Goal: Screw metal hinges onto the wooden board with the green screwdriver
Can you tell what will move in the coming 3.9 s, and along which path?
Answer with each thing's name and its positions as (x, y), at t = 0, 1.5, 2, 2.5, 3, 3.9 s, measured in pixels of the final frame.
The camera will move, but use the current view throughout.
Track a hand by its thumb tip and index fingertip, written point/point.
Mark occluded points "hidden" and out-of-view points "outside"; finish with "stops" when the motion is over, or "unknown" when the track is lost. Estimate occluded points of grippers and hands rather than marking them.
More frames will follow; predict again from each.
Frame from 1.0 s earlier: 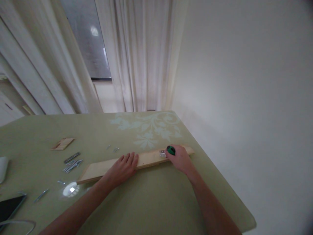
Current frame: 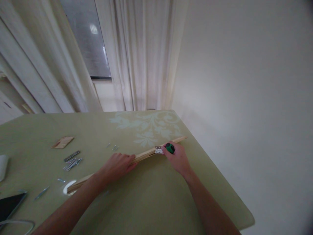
green screwdriver: (171, 149) (165, 153) (166, 155) (168, 156) (173, 153) (174, 157)
small metal hinge: (159, 150) (160, 152) (162, 154) (164, 156) (167, 159) (124, 153)
left hand: (136, 163)/(132, 164) (136, 158)/(126, 162) (147, 158)/(144, 158) (147, 163)/(145, 159) (149, 167)/(146, 151) (125, 152)/(123, 157)
right hand: (163, 147)/(163, 150) (162, 155)/(160, 152) (162, 157)/(162, 155) (165, 157)/(166, 159) (166, 155)/(169, 158) (170, 144)/(167, 148)

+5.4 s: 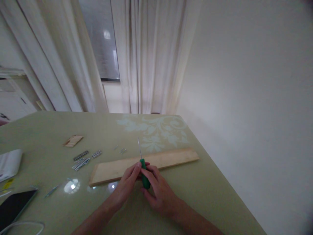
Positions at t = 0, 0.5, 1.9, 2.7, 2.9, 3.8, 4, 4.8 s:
long wooden board: (146, 164) (145, 164) (111, 159) (114, 159) (114, 159) (112, 160) (112, 158) (150, 172)
green screwdriver: (144, 168) (102, 149) (92, 160) stops
left hand: (141, 164)/(147, 165) (104, 149)/(105, 152) (113, 165)/(114, 154) (168, 194)/(162, 215) (163, 197)/(162, 211) (133, 151)/(129, 147) (122, 155)/(116, 147) (153, 182)/(155, 165)
right hand: (143, 192)/(138, 169) (156, 172)/(157, 154) (131, 165)/(130, 155) (147, 182)/(138, 197) (148, 182)/(138, 206) (164, 152)/(160, 151) (162, 152)/(161, 150) (160, 183)/(157, 161)

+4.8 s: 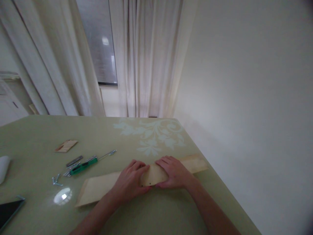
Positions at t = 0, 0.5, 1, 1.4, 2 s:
long wooden board: (147, 176) (144, 171) (142, 171) (143, 171) (145, 169)
green screwdriver: (89, 163) (89, 163) (92, 161) (97, 146) (155, 158)
left hand: (149, 187)/(151, 169) (144, 173)/(144, 158) (95, 160)/(94, 160) (102, 148)/(100, 148) (118, 150)/(120, 149)
right hand: (157, 187)/(154, 164) (152, 179)/(151, 160) (148, 177)/(149, 158) (148, 172)/(148, 157) (153, 164)/(150, 163)

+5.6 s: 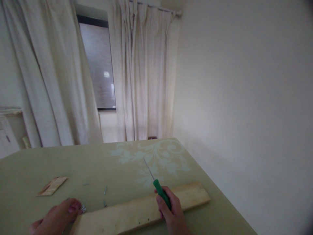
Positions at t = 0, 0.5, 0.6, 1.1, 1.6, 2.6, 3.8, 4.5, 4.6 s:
green screwdriver: (159, 189) (159, 190) (159, 189) (163, 185) (179, 204) (160, 216) (157, 223) stops
small metal hinge: hidden hidden hidden (112, 188) (147, 217) (145, 231) (144, 227) stops
right hand: (159, 196)/(156, 192) (159, 196)/(156, 191) (159, 196)/(157, 191) (163, 189)/(163, 183) (171, 189)/(172, 196) (150, 221)/(150, 217) (148, 231)/(149, 227) (149, 232)/(151, 224) (149, 232)/(151, 224)

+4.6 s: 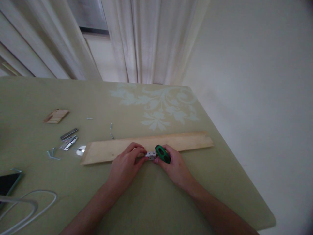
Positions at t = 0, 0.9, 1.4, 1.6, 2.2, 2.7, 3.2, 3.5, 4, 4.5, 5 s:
green screwdriver: (164, 155) (165, 155) (166, 155) (165, 156) (163, 158) (159, 167) stops
small silver screw: (113, 137) (113, 137) (113, 137) (113, 137) (113, 137) (113, 137) (114, 135) (114, 134) (125, 132) (147, 150) (148, 152)
left hand: (146, 156)/(146, 154) (144, 156)/(146, 153) (144, 156)/(145, 154) (144, 155)/(146, 154) (144, 156)/(145, 154) (145, 156)/(146, 154) (108, 136)/(117, 137) (110, 133)/(115, 135) (124, 134)/(125, 134) (145, 150)/(147, 150) (145, 153)/(148, 152)
right hand: (155, 159)/(157, 154) (157, 157)/(158, 155) (156, 157)/(158, 156) (155, 159)/(158, 158) (154, 162)/(155, 160) (154, 170)/(150, 156) stops

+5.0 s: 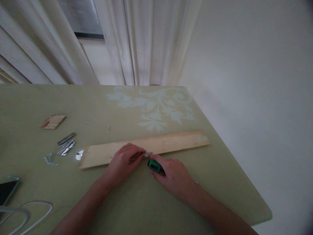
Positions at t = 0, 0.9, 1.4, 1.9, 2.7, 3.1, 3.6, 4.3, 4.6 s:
green screwdriver: (157, 168) (147, 127) (144, 133) (144, 139) (140, 137) (141, 139) (136, 142) (143, 135) (143, 136)
right hand: (152, 171)/(149, 156) (134, 129)/(143, 119) (134, 136)/(139, 129) (140, 145)/(131, 134) (127, 144)/(124, 128) (136, 145)/(126, 131) (133, 150)/(122, 138) (137, 138)/(127, 119) (137, 139)/(127, 122)

